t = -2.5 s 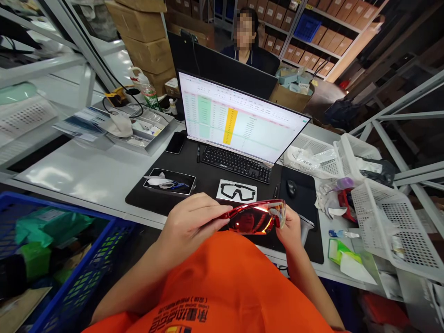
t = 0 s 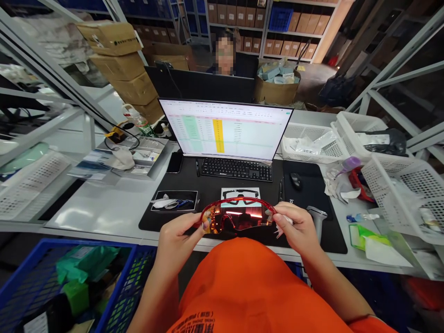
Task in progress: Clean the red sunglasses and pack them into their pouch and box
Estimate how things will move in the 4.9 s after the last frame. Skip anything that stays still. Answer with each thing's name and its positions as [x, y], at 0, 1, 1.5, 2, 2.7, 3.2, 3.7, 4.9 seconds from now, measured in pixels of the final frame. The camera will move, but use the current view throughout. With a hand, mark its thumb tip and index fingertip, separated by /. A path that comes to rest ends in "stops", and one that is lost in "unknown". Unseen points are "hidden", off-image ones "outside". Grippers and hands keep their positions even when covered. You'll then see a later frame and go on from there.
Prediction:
red sunglasses: [238, 216] [249, 225] [247, 227] [242, 218] [237, 217] [239, 214] [240, 211] [242, 218]
white cleaning tissue: [280, 228] hidden hidden [269, 228] [262, 229] [264, 230] [272, 225] hidden
left hand: [207, 222]/[209, 218] [212, 231]/[217, 224] [209, 234]/[213, 227] [204, 228]/[208, 224] [206, 226]/[210, 225] [208, 224]/[210, 224] [204, 219]/[208, 217] [202, 216]/[208, 210]
right hand: [274, 215]/[265, 216] [268, 211]/[260, 212] [266, 212]/[259, 215] [264, 215]/[265, 226] [259, 216]/[262, 227] [260, 216]/[262, 226] [272, 214]/[270, 227] [275, 216]/[275, 230]

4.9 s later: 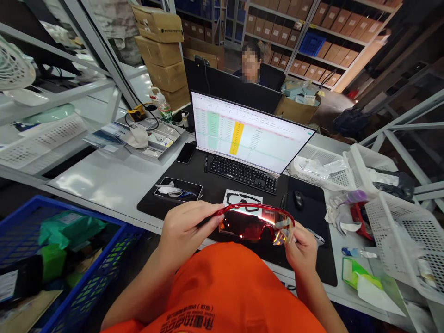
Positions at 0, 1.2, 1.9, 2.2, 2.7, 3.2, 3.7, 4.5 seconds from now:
red sunglasses: [254, 224] [239, 231] [245, 243] [244, 237] [247, 237] [253, 234] [253, 236] [263, 201]
white cleaning tissue: hidden hidden [281, 207] [266, 217] [280, 216] [275, 227] [267, 237] [261, 220]
left hand: [219, 213]/[227, 208] [232, 237]/[238, 212] [241, 252]/[248, 227] [241, 245]/[248, 222] [238, 240]/[247, 219] [242, 235]/[253, 223] [247, 234]/[257, 223] [257, 223]/[254, 220]

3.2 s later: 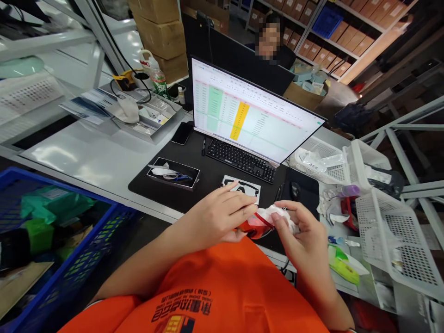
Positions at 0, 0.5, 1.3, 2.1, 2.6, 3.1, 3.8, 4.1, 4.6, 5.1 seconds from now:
red sunglasses: [255, 224] [255, 225] [267, 191] [270, 198] [270, 207] [264, 192] [266, 194] [262, 190] [265, 186] [266, 192]
white cleaning tissue: [279, 217] [269, 227] [263, 210] [263, 217] [279, 198] [259, 213] [259, 216] [267, 205] [256, 212] [272, 194]
left hand: [244, 224]/[257, 213] [248, 223]/[260, 212] [258, 212]/[255, 209] [255, 217]/[250, 220] [256, 220]/[256, 216] [254, 211]/[249, 210] [250, 213]/[249, 213] [250, 213]/[252, 208] [248, 209]/[253, 199] [246, 213]/[254, 205]
right hand: [274, 216]/[273, 208] [269, 236]/[274, 233] [252, 213]/[272, 219] [253, 219]/[275, 228] [276, 202]/[293, 206] [247, 216]/[271, 223] [246, 219]/[269, 228] [258, 211]/[277, 214] [245, 215]/[266, 223] [269, 199]/[274, 196]

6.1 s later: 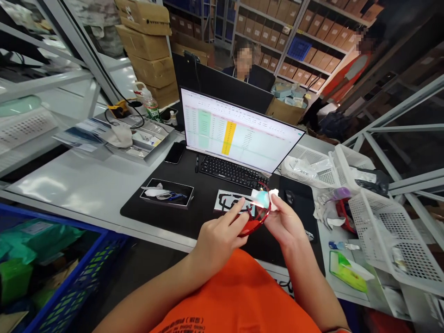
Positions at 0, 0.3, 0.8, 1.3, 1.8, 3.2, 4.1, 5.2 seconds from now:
red sunglasses: [257, 209] [243, 193] [245, 187] [221, 183] [261, 200] [270, 224] [267, 214] [240, 240]
white cleaning tissue: [264, 198] [268, 211] [258, 230] [239, 224] [299, 207] [305, 211] [294, 211] [250, 241]
left hand: [241, 227]/[246, 219] [240, 215]/[238, 203] [249, 217]/[240, 202] [236, 204]/[219, 185] [226, 208]/[223, 192] [230, 213]/[236, 207] [236, 218]/[238, 222] [239, 244]/[222, 252]
right hand: [271, 194]/[269, 192] [271, 212]/[276, 216] [250, 234]/[264, 245] [244, 224]/[245, 234] [299, 210]/[303, 203] [300, 214]/[306, 209] [290, 210]/[295, 205] [254, 243]/[236, 233]

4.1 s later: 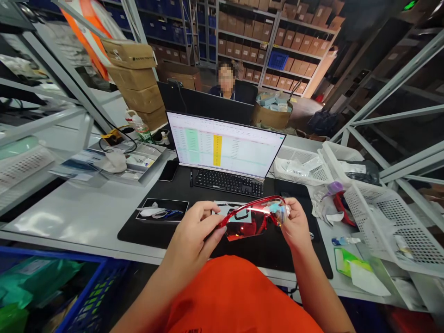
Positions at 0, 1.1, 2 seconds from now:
red sunglasses: [253, 217] [227, 246] [223, 243]
white cleaning tissue: [281, 212] [235, 245] [252, 236]
left hand: [221, 225]/[224, 228] [226, 250]/[212, 261] [191, 240]/[187, 257]
right hand: [276, 211]/[281, 206] [240, 247]/[221, 239] [253, 240]/[248, 226]

